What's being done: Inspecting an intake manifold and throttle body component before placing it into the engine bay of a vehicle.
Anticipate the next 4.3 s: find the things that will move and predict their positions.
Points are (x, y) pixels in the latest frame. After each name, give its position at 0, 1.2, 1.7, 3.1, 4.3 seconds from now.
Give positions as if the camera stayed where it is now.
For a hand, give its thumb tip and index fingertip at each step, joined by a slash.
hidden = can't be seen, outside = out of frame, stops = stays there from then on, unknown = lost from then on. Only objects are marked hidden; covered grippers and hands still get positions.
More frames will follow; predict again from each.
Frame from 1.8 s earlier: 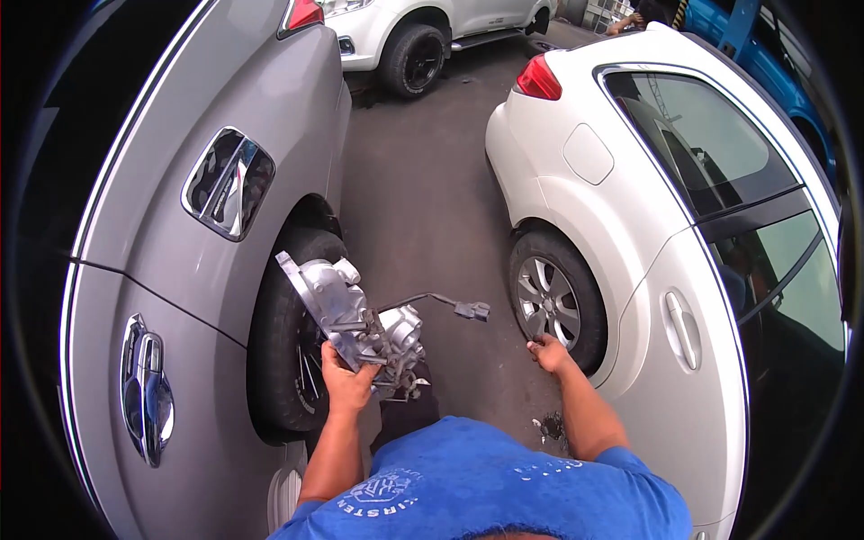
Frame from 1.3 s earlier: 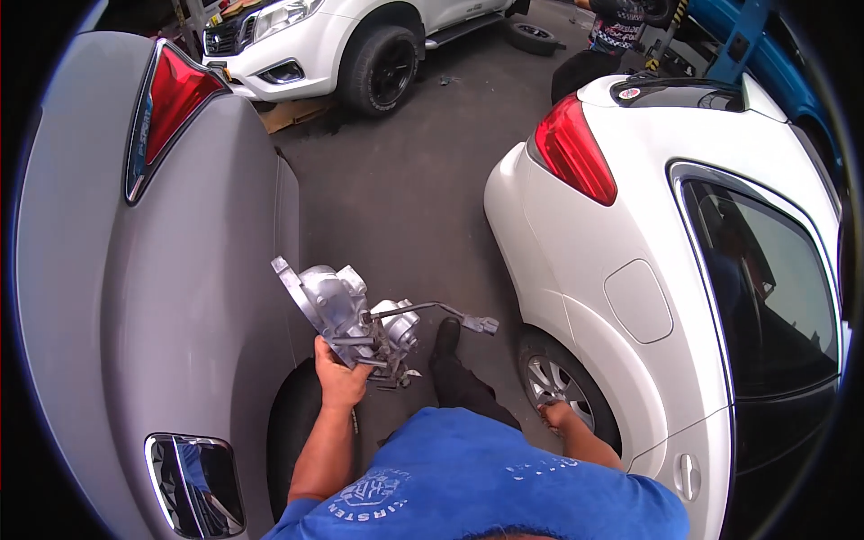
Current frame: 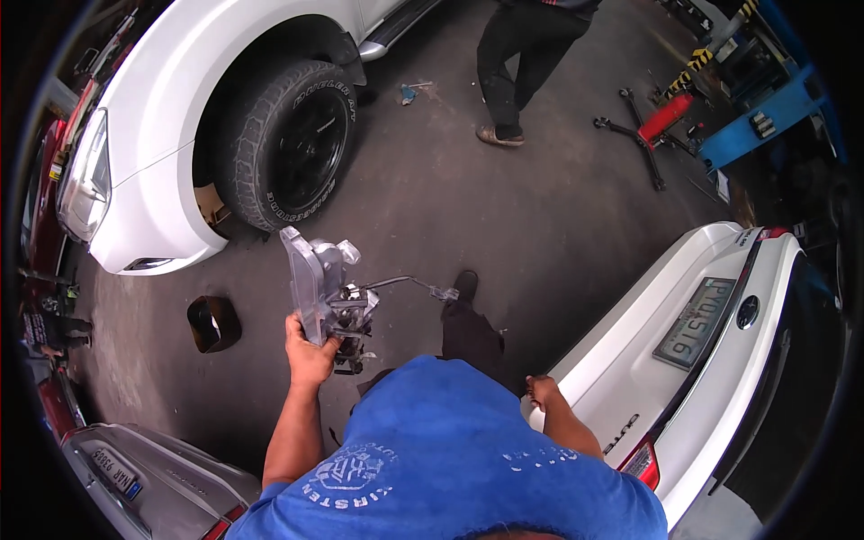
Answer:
silver intake manifold with wiring harness: (328, 300) (411, 166) (413, 195) (365, 313) (302, 346)
left hand: (338, 333)/(313, 313) (418, 184)/(396, 183) (427, 213)/(404, 216) (394, 334)/(349, 331) (322, 367)/(296, 358)
right hand: (526, 376)/(526, 382) (506, 50)/(510, 48) (497, 69)/(495, 66) (479, 177)/(477, 167) (387, 229)/(388, 218)

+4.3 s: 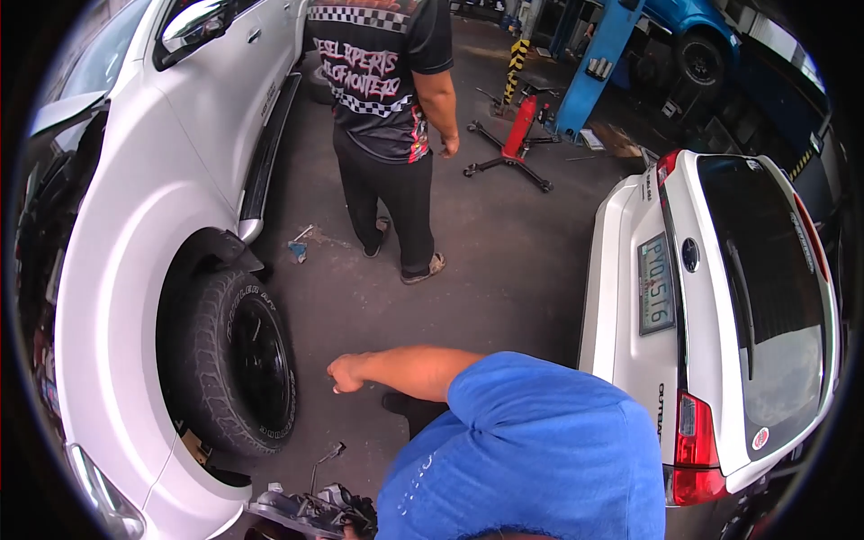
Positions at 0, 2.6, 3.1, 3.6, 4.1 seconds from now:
silver intake manifold with wiring harness: (317, 513) (295, 436) (287, 431) (306, 494) outside
left hand: (344, 524)/(317, 525) (348, 486)/(320, 482) (339, 479)/(310, 472) (328, 510)/(301, 506) outside
right hand: (336, 392)/(333, 377) (478, 429)/(485, 425) (470, 405)/(475, 396) (420, 395)/(427, 381) (359, 443)/(362, 430)

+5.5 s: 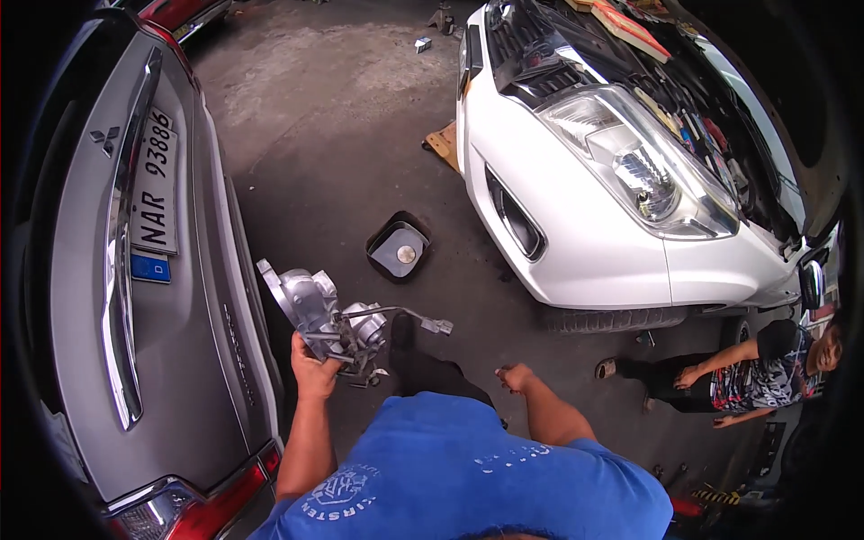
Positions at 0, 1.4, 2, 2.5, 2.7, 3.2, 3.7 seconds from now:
silver intake manifold with wiring harness: (328, 324) (251, 50) (216, 42) (159, 72) (130, 93) (94, 129) (69, 147)
left hand: (344, 351)/(318, 328) (255, 56)/(246, 55) (222, 42)/(213, 46) (166, 67)/(159, 76) (136, 88)/(131, 95) (95, 126)/(93, 131) (71, 142)/(69, 148)
right hand: (494, 370)/(497, 374) (379, 114)/(381, 119) (303, 39)/(307, 42) (252, 58)/(257, 57) (219, 61)/(224, 62) (115, 106)/(117, 108) (73, 138)/(73, 144)

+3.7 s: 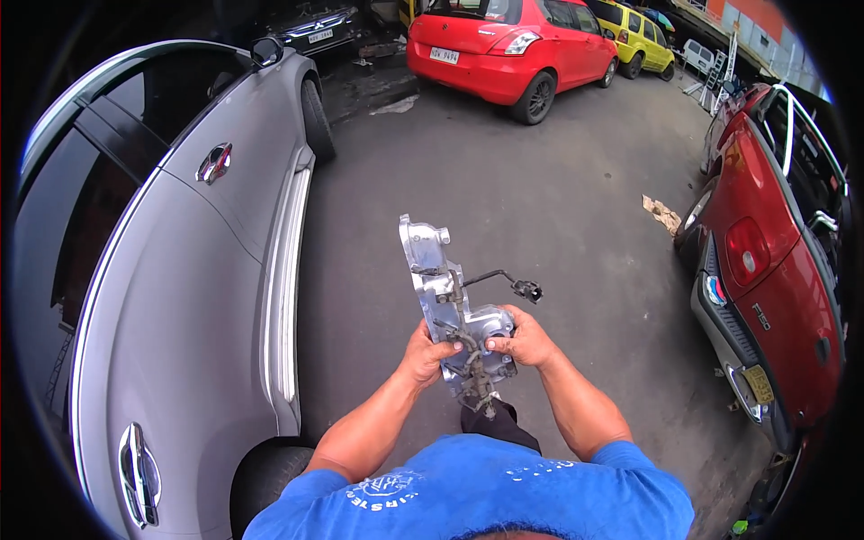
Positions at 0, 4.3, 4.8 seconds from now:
silver intake manifold with wiring harness: (455, 313) (406, 32) (412, 30)
right hand: (486, 346)/(487, 310) (408, 30)/(409, 32) (413, 28)/(417, 29)

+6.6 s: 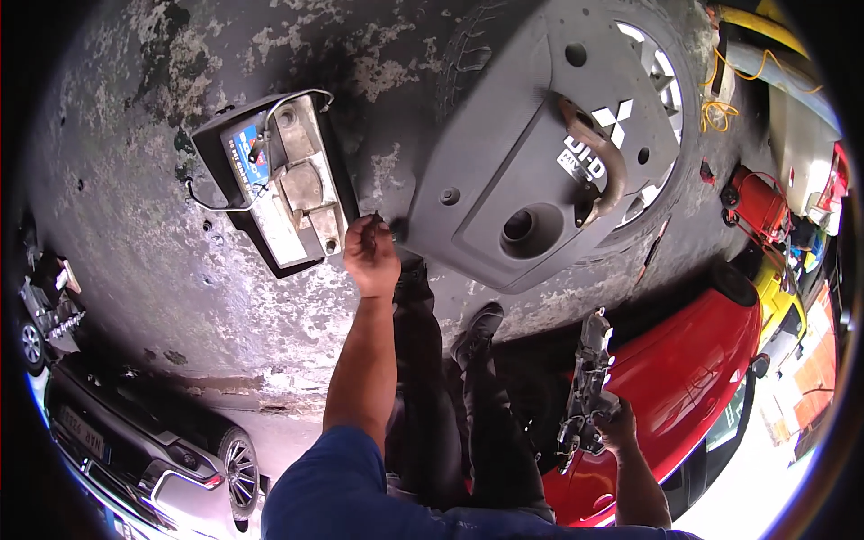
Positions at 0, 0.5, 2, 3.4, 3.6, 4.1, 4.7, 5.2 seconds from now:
silver intake manifold with wiring harness: (589, 391) (603, 392) (777, 289) hidden hidden hidden hidden hidden
left hand: (378, 221)/(372, 215) (430, 193)/(433, 182) (768, 220)/(751, 201) unknown
right hand: (592, 418)/(608, 395) (612, 419)/(629, 397) (774, 311)/(772, 298) unknown

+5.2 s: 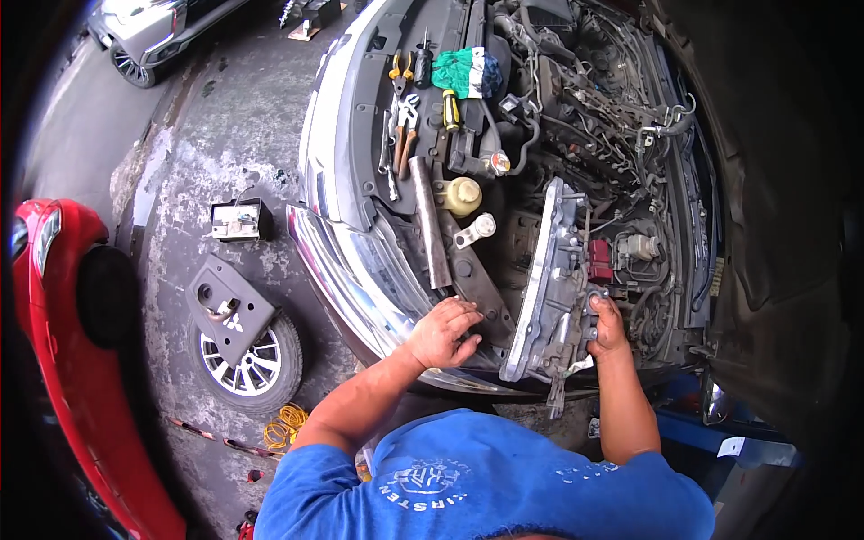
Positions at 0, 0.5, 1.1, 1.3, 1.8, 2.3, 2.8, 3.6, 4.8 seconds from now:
silver intake manifold with wiring harness: (556, 290) (565, 275) (566, 260) (553, 246) (478, 199) (475, 226) (422, 229) (483, 238) (574, 212)
green, white and navy rag: (466, 73) (466, 73) (477, 59) (441, 16) (424, 77) (440, 88) stops
left hand: (476, 338)/(480, 317) (463, 194)/(457, 178) (453, 74)/(446, 70) (424, 10)/(418, 10) (388, 95)/(381, 88) (306, 239)/(321, 227) (341, 375)/(369, 306) (415, 335)/(447, 299) (540, 222)/(539, 208)
right hand: (595, 297)/(579, 285) (601, 289)/(587, 272) (602, 281)/(589, 263) (595, 266)/(581, 250) (503, 195)/(495, 183) (499, 233)/(486, 221) (457, 237)/(455, 224) (522, 234)/(502, 220) (603, 212)/(586, 223)

